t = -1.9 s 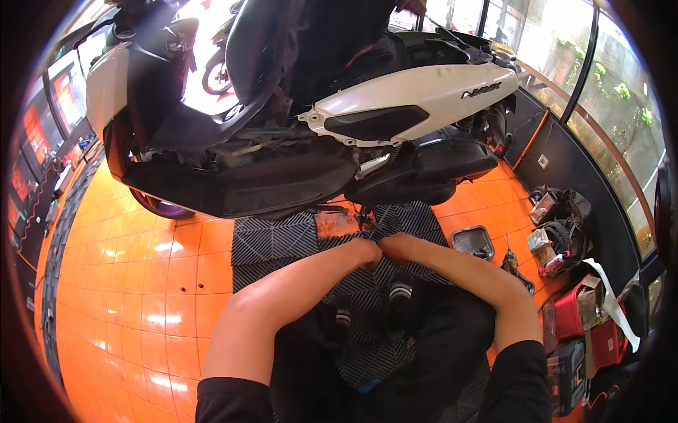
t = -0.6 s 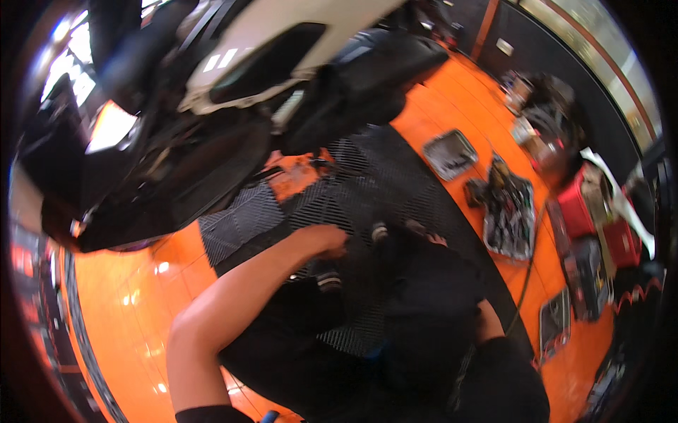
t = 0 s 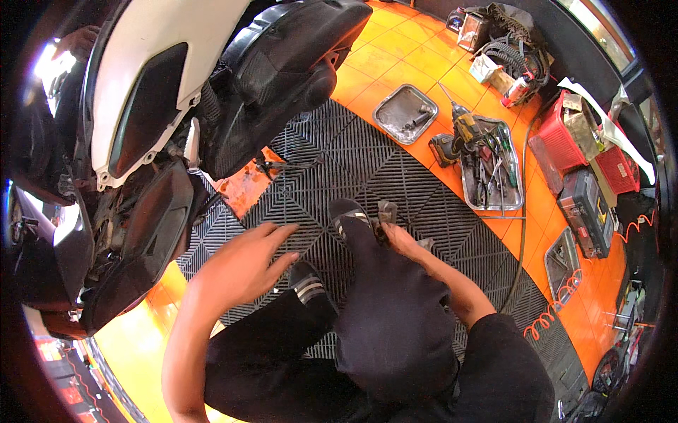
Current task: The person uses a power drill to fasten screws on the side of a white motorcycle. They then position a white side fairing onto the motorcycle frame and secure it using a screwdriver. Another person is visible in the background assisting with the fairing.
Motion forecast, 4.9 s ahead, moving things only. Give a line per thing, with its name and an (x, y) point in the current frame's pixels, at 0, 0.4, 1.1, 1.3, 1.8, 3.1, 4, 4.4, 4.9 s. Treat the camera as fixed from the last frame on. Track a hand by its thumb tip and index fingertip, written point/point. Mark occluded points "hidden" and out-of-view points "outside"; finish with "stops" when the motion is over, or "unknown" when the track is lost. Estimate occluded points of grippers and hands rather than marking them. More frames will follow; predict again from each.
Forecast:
white side fairing with black insert: (159, 74) (159, 74) (159, 74) (159, 74) (159, 74) (159, 74) (159, 74) (147, 71) (141, 76)
small metal bolt: (416, 119) (416, 119) (413, 116) (415, 115) (414, 118) hidden hidden hidden (127, 26)
left hand: (297, 258)/(294, 228) (311, 354)/(315, 307) (305, 336)/(308, 283) (304, 336)/(307, 282) (303, 333)/(306, 279) (321, 349)/(307, 313) (130, 161)/(112, 174) (125, 166)/(110, 170) (115, 172)/(103, 178)
right hand: (391, 239)/(384, 221) (419, 176)/(423, 173) (422, 132)/(417, 125) (426, 131)/(422, 124) (422, 130)/(423, 123) (398, 185)/(397, 179) (147, 21)/(145, 10) (164, 8)/outside (156, 10)/(156, 2)

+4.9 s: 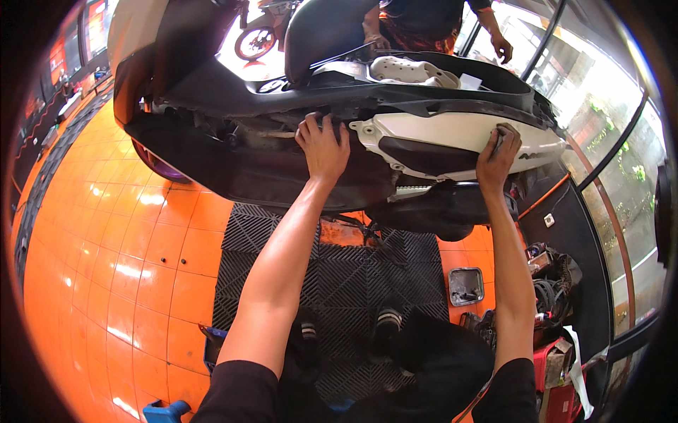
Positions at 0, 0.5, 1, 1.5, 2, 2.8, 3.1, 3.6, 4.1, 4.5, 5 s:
small metal bolt: (499, 134) (503, 135) (501, 129) (510, 131) (504, 142) (509, 118) (511, 116) (495, 138) (460, 143) (461, 139) (449, 164)
left hand: (348, 127)/(331, 113) (421, 142)/(396, 114) (421, 148)/(396, 126) (423, 128)/(412, 106) (422, 137)/(411, 101) (433, 117)/(415, 106) (425, 102)/(411, 105) (414, 110)/(411, 107) (408, 102)/(404, 101) (364, 63)/(361, 65) (333, 95)/(331, 84)
right hand: (494, 133)/(498, 128) (500, 129)/(503, 118) (500, 127)/(504, 123) (506, 127)/(513, 128) (500, 142)/(508, 127) (508, 115)/(511, 116) (509, 113)/(511, 114) (486, 139)/(488, 134) (455, 148)/(463, 140) (458, 141)/(464, 129) (447, 165)/(453, 161)

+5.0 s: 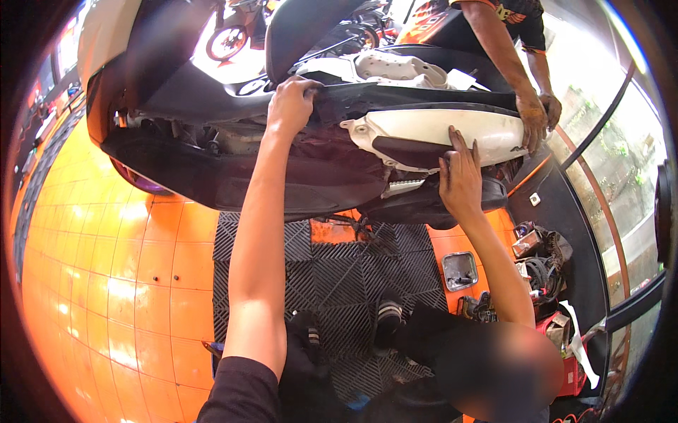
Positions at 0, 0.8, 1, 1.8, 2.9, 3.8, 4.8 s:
left hand: (321, 94)/(318, 82) (336, 123)/(299, 129) (331, 122)/(305, 125) (328, 118)/(314, 120) (326, 117)/(315, 116) (330, 129)/(315, 122) (332, 130)/(319, 118)
right hand: (442, 160)/(449, 156) (389, 264)/(389, 251) (386, 277)/(385, 265) (387, 287)/(381, 273) (385, 286)/(379, 272) (379, 294)/(374, 280) (376, 296)/(370, 280)

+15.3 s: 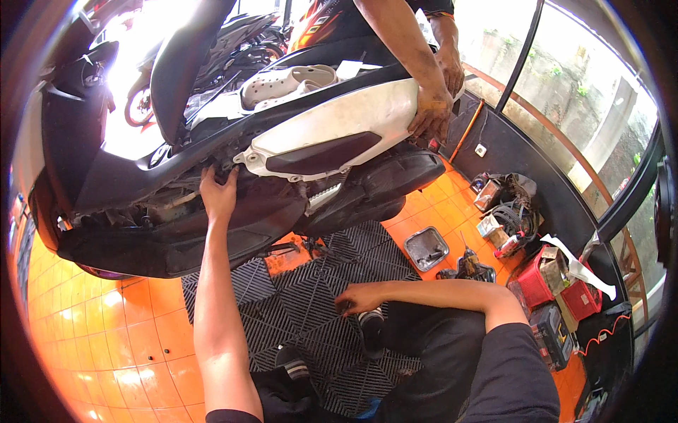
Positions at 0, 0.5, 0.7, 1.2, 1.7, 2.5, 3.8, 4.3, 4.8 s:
right hand: (343, 315)/(339, 308) (346, 318)/(340, 310) (347, 317)/(340, 310) (347, 319)/(341, 309) (349, 317)/(339, 306) (346, 317)/(340, 308) (347, 320)/(339, 307) (345, 317)/(343, 307) (280, 207)/(274, 199)

